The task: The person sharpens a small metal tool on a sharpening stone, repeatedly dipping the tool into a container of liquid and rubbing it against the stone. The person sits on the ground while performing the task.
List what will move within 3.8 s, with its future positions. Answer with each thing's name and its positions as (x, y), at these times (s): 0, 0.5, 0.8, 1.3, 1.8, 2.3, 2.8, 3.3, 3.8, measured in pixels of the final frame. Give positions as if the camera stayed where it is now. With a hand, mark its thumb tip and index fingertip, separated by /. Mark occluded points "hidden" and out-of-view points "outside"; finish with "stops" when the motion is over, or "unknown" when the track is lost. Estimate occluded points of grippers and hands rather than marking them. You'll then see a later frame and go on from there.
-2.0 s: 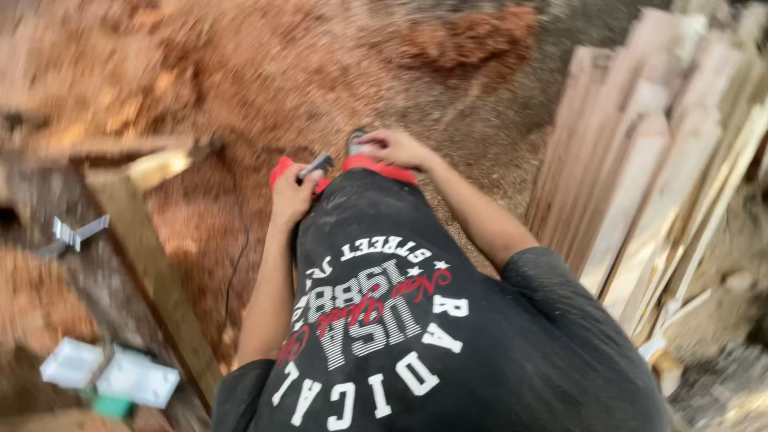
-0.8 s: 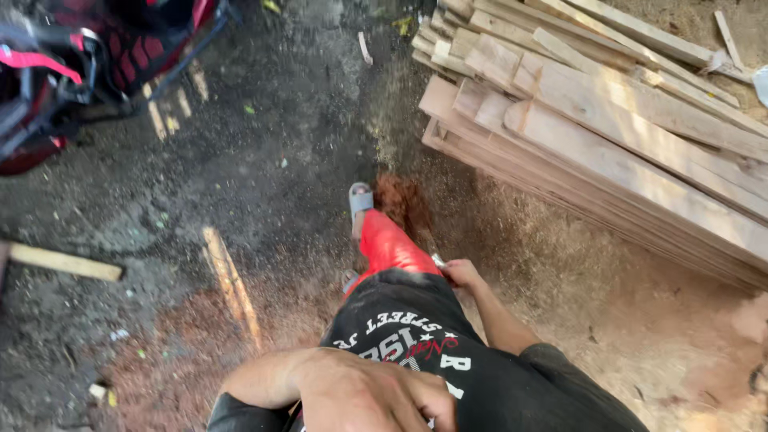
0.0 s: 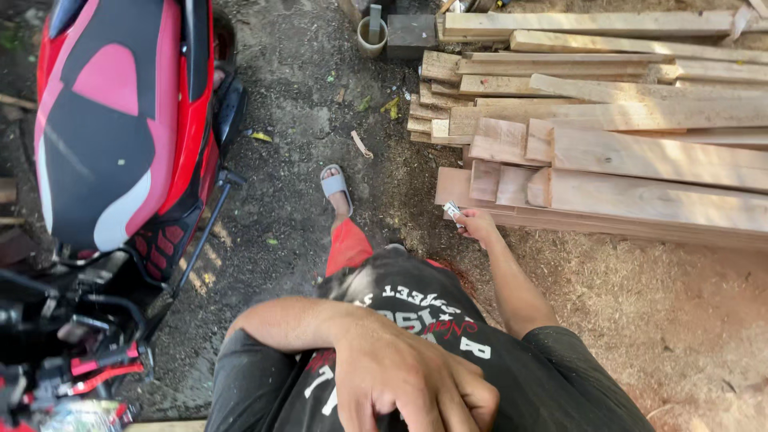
slotted steel planer blade: (452, 212) (425, 192) (423, 121) outside outside outside outside outside hidden
left hand: outside (209, 14)/(286, 30) outside outside outside outside outside outside outside
right hand: (451, 215)/(451, 219) (421, 195)/(418, 200) (421, 120)/(418, 125) outside/(477, 0) outside outside outside outside outside

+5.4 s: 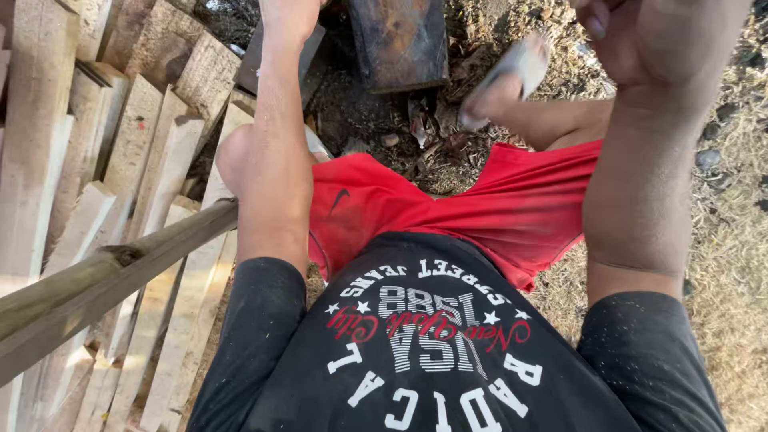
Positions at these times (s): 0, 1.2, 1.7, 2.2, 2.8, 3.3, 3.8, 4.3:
gray rectangular sharpening stone: hidden (329, 2) (389, 22) (387, 50) (395, 29) stops
left hand: outside (317, 30)/(337, 31) (360, 61)/(379, 59) (381, 3)/(365, 32) outside (324, 7)/outside (311, 4)/outside outside

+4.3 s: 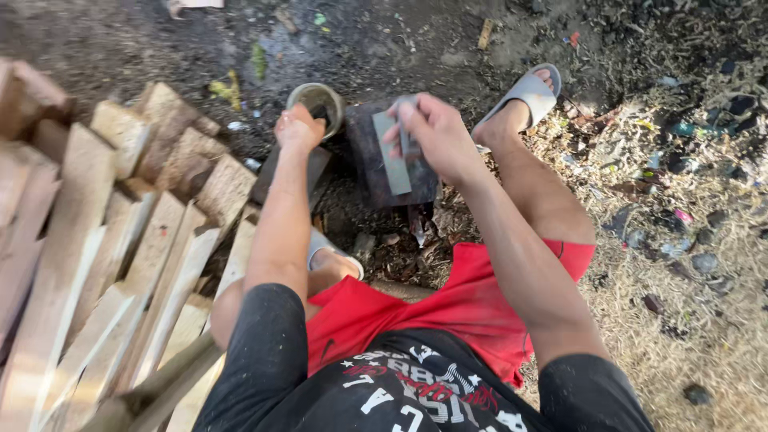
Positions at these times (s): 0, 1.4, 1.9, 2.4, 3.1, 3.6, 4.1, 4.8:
black blade holder: (319, 115) (354, 182) (311, 174) (335, 182) (340, 178) (344, 180) (344, 174) (353, 183)
slotted steel planer blade: (407, 126) (404, 146) (398, 148) (390, 150) hidden hidden hidden hidden
slotted steel planer blade: hidden (393, 150) (393, 169) (384, 217) stops
left hand: (331, 128)/(314, 122) (345, 206)/(344, 162) (317, 198)/(311, 157) (329, 208)/(321, 164) (350, 201)/(348, 187) (339, 196)/(338, 174) (345, 198)/(340, 176) (333, 184)/(341, 182)
right hand: (407, 115)/(397, 121) (389, 158)/(383, 145) (397, 151)/(401, 146) (394, 144)/(397, 134) (356, 215)/(360, 194) (357, 199)/(373, 178) (353, 200)/(365, 185) (351, 215)/(361, 190)

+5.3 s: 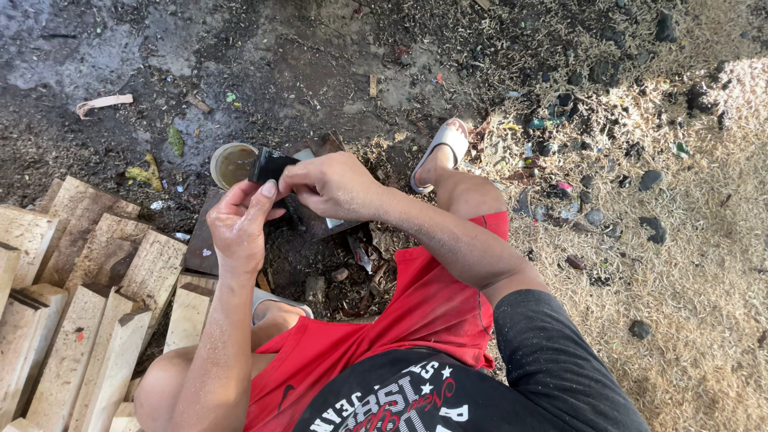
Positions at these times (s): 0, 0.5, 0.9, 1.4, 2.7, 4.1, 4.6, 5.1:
black blade holder: (276, 174) (259, 172) (241, 183) (267, 190) (276, 186) (259, 195) (270, 194) (300, 201)
slotted steel planer blade: hidden hidden (292, 142) (278, 181) (281, 183) hidden hidden hidden
slotted steel planer blade: (317, 207) (317, 207) (317, 207) (317, 207) hidden (331, 191) (311, 166) (324, 202)
left hand: (269, 186)/(272, 184) (234, 182)/(245, 180) (244, 192)/(246, 171) (264, 204)/(260, 173) (248, 194)/(270, 165) (241, 190)/(252, 180) (260, 195)/(273, 182) (290, 201)/(300, 185)
right hand: (292, 192)/(284, 185) (300, 145)/(297, 151) (312, 146)/(296, 153) (297, 188)/(284, 177) (290, 207)/(277, 180) (336, 202)/(342, 193) (324, 174)/(330, 161) (306, 184)/(307, 182)

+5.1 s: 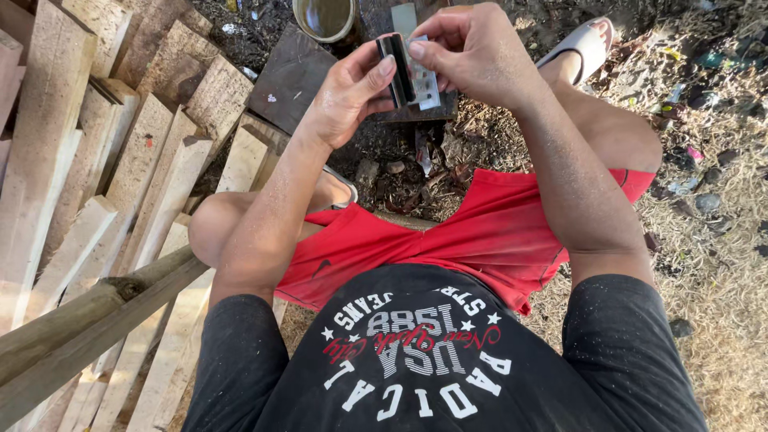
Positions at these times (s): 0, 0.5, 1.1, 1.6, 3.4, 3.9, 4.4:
black blade holder: (396, 70) (401, 76) (403, 83) (405, 89) hidden hidden hidden
slotted steel planer blade: (424, 79) (411, 77) (396, 83) (395, 90) hidden hidden hidden
left hand: (387, 65)/(400, 47) (396, 67)/(404, 55) (382, 70)/(413, 58) (382, 72)/(414, 59) unknown
right hand: (413, 47)/(414, 46) (410, 58)/(408, 46) (403, 131)/(390, 38) (407, 135)/(389, 44) (378, 119)/(386, 124) (262, 222)/(246, 219) (358, 58)/(367, 50)

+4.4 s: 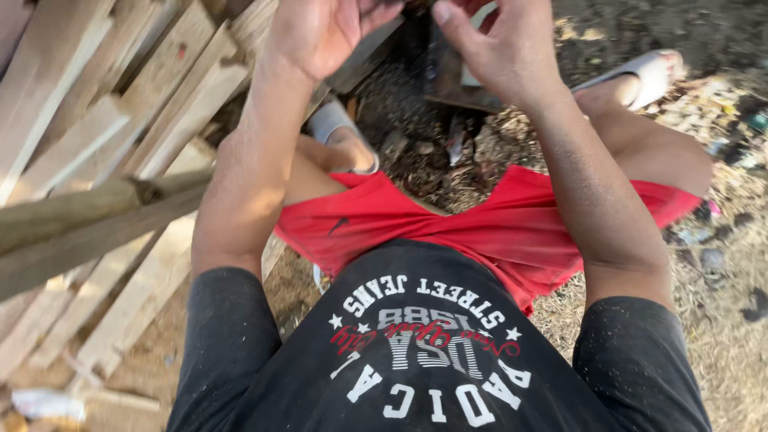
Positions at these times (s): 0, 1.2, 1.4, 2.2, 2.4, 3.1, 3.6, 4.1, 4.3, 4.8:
black blade holder: hidden (457, 23) (463, 28) (462, 26) (455, 38) (449, 54) (460, 37) (460, 24) (456, 18) (446, 38)
slotted steel planer blade: hidden (447, 19) (453, 27) (451, 18) (437, 35) (445, 33) (451, 31) (449, 18) (444, 12) (438, 35)
left hand: outside (434, 7)/(453, 15) (437, 11)/(456, 15) (438, 1)/(461, 1) outside/(467, 3) outside/(471, 6) outside/(466, 9) outside outside outside/(462, 16)
right hand: (448, 17)/(458, 10) (478, 34)/(487, 31) (486, 28)/(485, 35) (477, 45)/(492, 30) (465, 56)/(485, 40) (437, 87)/(472, 3) (446, 83)/outside (459, 76)/outside (470, 60)/(477, 12) (462, 43)/(468, 51)

